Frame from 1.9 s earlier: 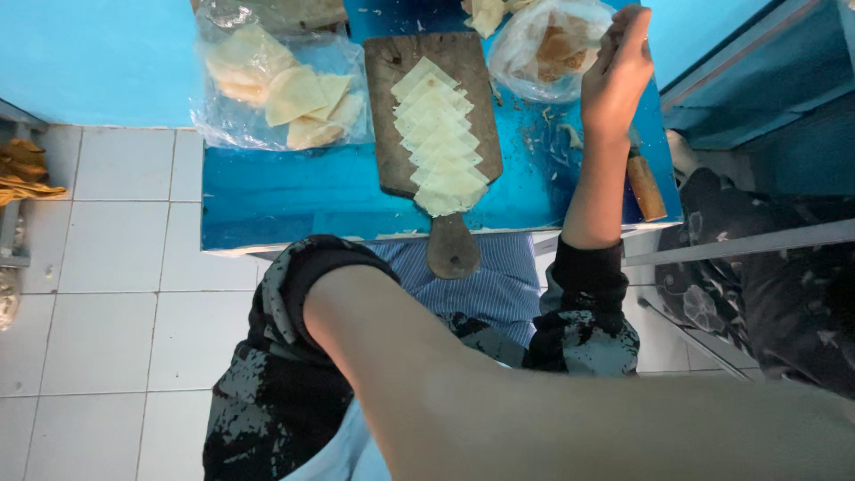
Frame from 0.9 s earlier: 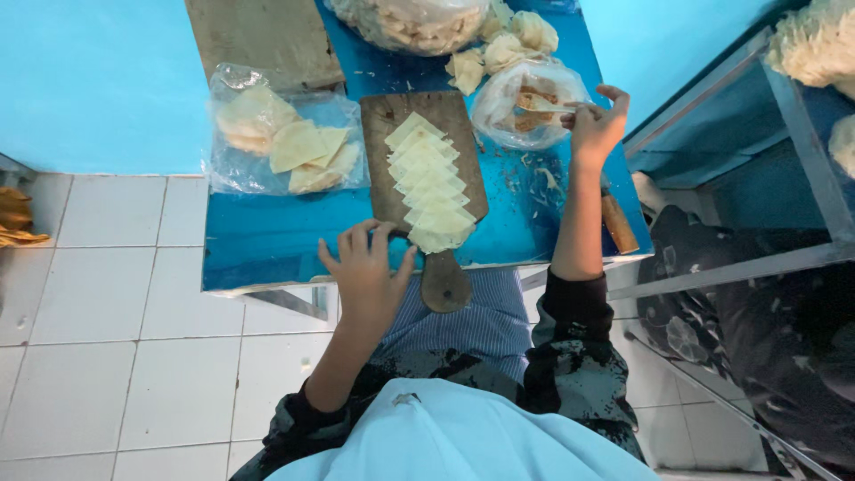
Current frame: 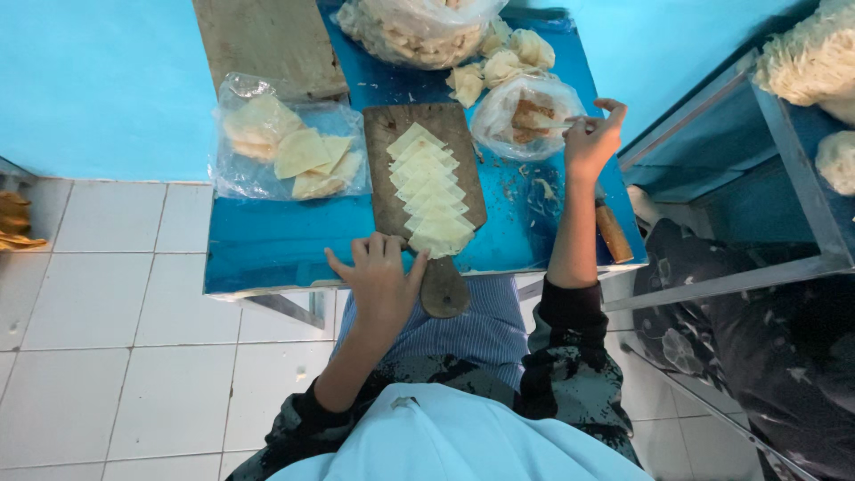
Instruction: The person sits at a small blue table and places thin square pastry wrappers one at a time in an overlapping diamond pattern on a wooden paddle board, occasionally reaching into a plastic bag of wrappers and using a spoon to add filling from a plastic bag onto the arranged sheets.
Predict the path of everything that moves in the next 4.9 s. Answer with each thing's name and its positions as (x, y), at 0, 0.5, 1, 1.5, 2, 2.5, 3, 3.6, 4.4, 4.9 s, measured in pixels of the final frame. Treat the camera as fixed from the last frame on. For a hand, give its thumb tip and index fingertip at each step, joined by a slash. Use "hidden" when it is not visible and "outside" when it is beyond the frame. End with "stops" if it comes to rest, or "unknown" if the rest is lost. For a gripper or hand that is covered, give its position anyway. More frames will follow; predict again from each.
small white plastic spoon: (553, 123) (560, 128) (473, 233) (473, 232) (472, 232) (557, 155) (542, 137) stops
left hand: (424, 254)/(401, 246) (421, 247)/(413, 243) (424, 245)/(416, 230) (425, 244)/(417, 228) (424, 243)/(418, 231) (428, 244)/(424, 229) (436, 246)/(433, 232) (438, 253)/(439, 240) (441, 266)/(437, 246) (437, 245)/(438, 235)
right hand: (584, 123)/(600, 102) (591, 128)/(610, 112) (510, 229)/(526, 213) (513, 233)/(527, 223) (514, 233)/(527, 224) (591, 162)/(606, 147) (493, 225)/(517, 202) (456, 243)/(479, 224) (462, 245)/(470, 229) (455, 240)/(468, 212)

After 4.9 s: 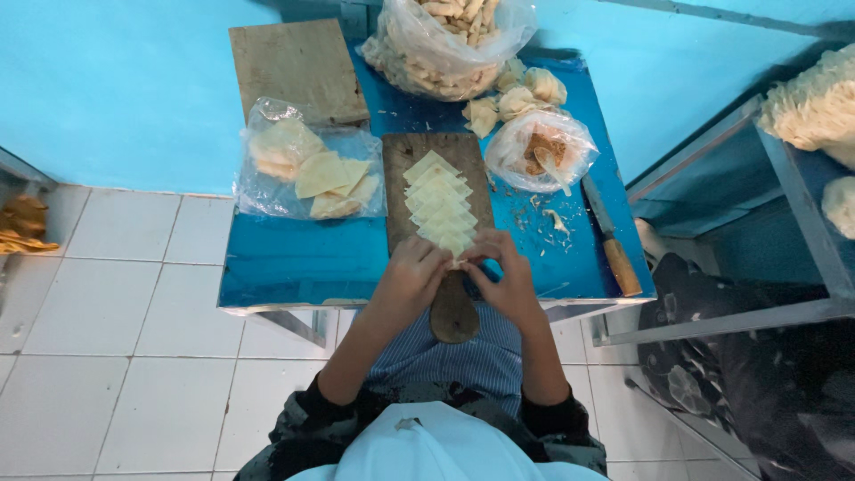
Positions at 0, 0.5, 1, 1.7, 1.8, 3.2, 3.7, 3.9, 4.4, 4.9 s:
thin pale yellow pastry wrapper: (454, 262) (453, 255) (453, 255) (450, 250) (449, 249) (446, 226) (460, 246) (509, 233) hidden hidden
left hand: (445, 269)/(447, 259) (447, 257)/(447, 247) (447, 264)/(445, 258) (442, 252)/(441, 248) (441, 255)/(442, 244) (436, 239)/(430, 208) (457, 249)/(438, 204) (437, 238)/(419, 201) (429, 236)/(415, 206) (435, 240)/(422, 210)
right hand: (463, 264)/(477, 238) (463, 270)/(466, 245) (460, 259)/(463, 229) (459, 257)/(457, 231) (459, 257)/(455, 230) (463, 224)/(480, 197) (465, 255)/(482, 207) (507, 243)/(555, 220) (543, 70)/(567, 26) (555, 174)/(570, 156)

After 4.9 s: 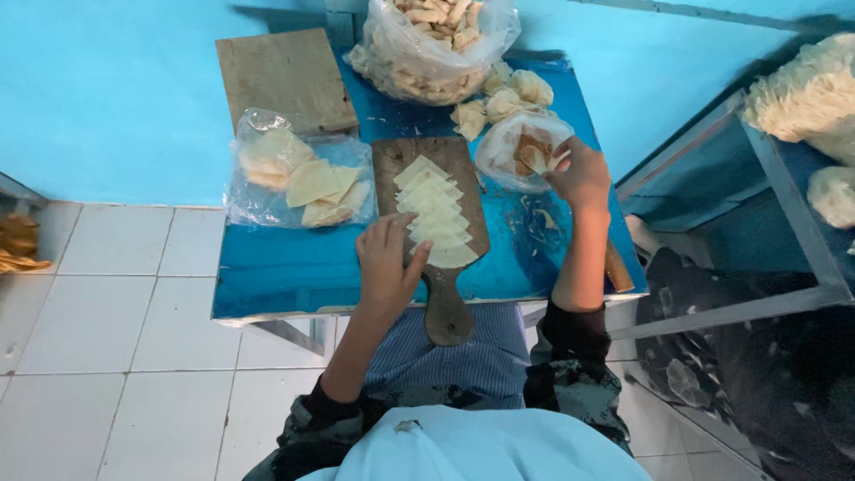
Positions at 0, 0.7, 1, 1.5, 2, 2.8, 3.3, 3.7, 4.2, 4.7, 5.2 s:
small white plastic spoon: (550, 163) (553, 146) (544, 157) (547, 174) (473, 244) (472, 245) (515, 210) (547, 165) stops
left hand: (428, 244)/(415, 215) (428, 243)/(416, 218) (427, 244)/(416, 220) (425, 265)/(410, 246) (429, 252)/(419, 229) (428, 247)/(422, 227) (433, 248)/(433, 230) (438, 255)/(437, 248) stops
right hand: (546, 174)/(560, 155) (559, 146)/(573, 134) (555, 151)/(571, 139) (564, 175)/(582, 160) (495, 243)/(509, 232) (499, 247)/(512, 240) (542, 213)/(561, 208) (558, 175)/(587, 152) (469, 262)/(479, 235) (467, 255)/(493, 231) (471, 248)/(491, 229)

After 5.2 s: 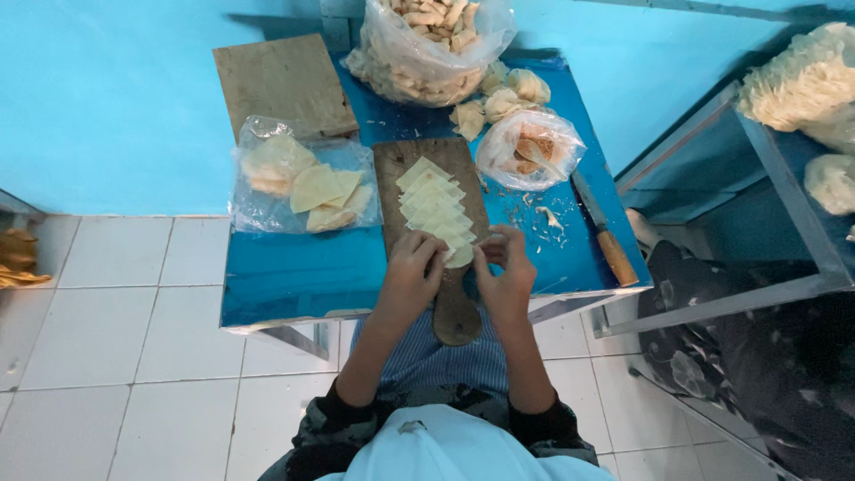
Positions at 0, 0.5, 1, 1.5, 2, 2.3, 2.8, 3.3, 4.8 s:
thin pale yellow pastry wrapper: (456, 254) (450, 248) (450, 256) (450, 249) (447, 242) stops
left hand: (442, 256)/(441, 249) (443, 256)/(443, 238) (442, 258)/(443, 252) (442, 261)/(441, 253) (437, 250)/(440, 245) (440, 254)/(437, 247) (434, 243)/(436, 240) stops
right hand: (474, 248)/(493, 228) (457, 257)/(473, 239) (463, 271)/(471, 251) (457, 266)/(467, 242) (454, 247)/(459, 218) (454, 251)/(455, 224) (457, 240)/(451, 209) (456, 242)/(450, 216) (469, 261)/(463, 237)

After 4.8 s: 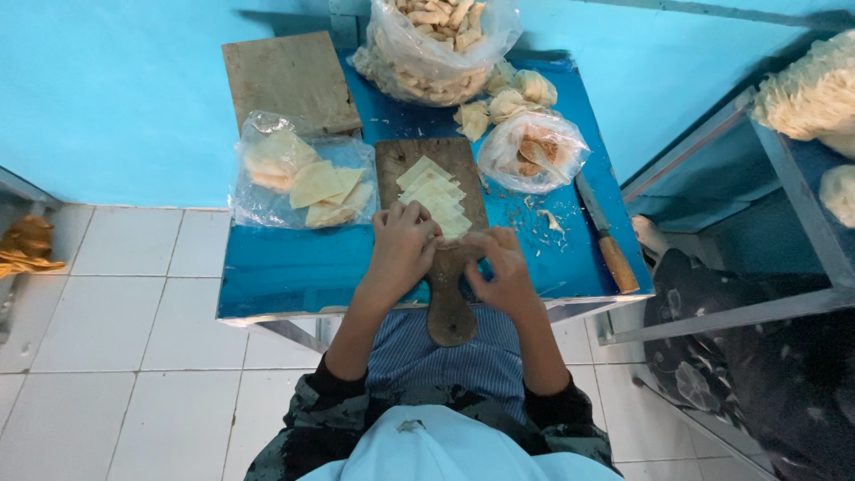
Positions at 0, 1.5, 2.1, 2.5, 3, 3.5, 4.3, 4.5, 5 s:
small white plastic spoon: (546, 163) (546, 163) (546, 163) (546, 163) (546, 163) (553, 156) (559, 149) (555, 139) (544, 155)
thin pale yellow pastry wrapper: (450, 240) (444, 233) (446, 214) (452, 230) (456, 239) outside hidden hidden hidden
left hand: (437, 243)/(436, 238) (433, 236)/(433, 232) (436, 229)/(429, 198) (451, 236)/(437, 194) (446, 243)/(447, 202) (442, 231)/(434, 196) (438, 230)/(430, 199) stops
right hand: (470, 262)/(464, 238) (457, 248)/(451, 230) (459, 218)/(486, 176) (459, 236)/(466, 189) (462, 245)/(472, 191) (528, 67)/(597, 24) (569, 154)/(575, 138) (573, 139)/(581, 124) (565, 148)/(580, 135)

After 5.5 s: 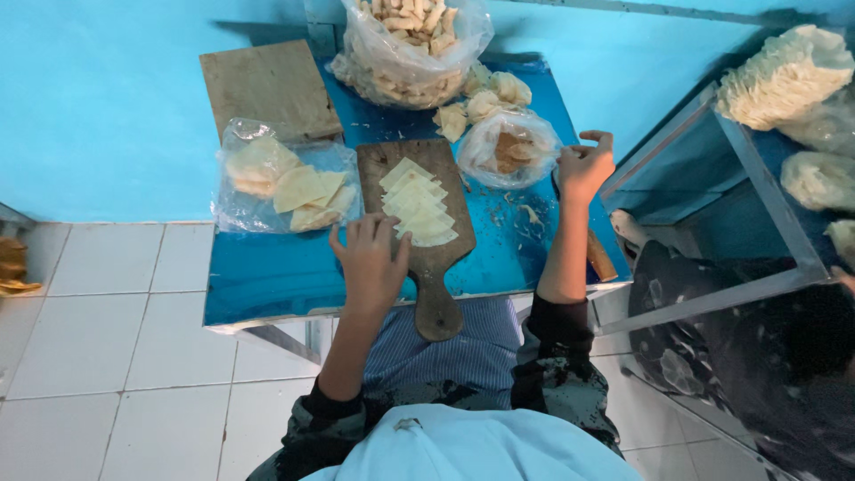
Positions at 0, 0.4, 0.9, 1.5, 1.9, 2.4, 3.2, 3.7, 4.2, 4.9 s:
small white plastic spoon: (541, 154) (537, 150) (532, 152) (477, 205) (452, 227) (456, 236) (522, 162) stops
left hand: (406, 237)/(397, 223) (408, 246)/(395, 231) (406, 242)/(393, 231) (413, 238)/(408, 224) (413, 233)/(412, 228) (414, 232)/(412, 213) (425, 236)/(429, 226) (429, 241)/(434, 231) (429, 241)/(437, 225) (429, 240)/(430, 233)
right hand: (571, 150)/(586, 137) (560, 143)/(568, 128) (559, 148)/(572, 136) (506, 199)/(518, 184) (484, 236)/(486, 231) (485, 248)/(481, 246) (461, 240)/(470, 207) (453, 231)/(461, 195) (440, 240)/(449, 200) (444, 233)/(450, 201)

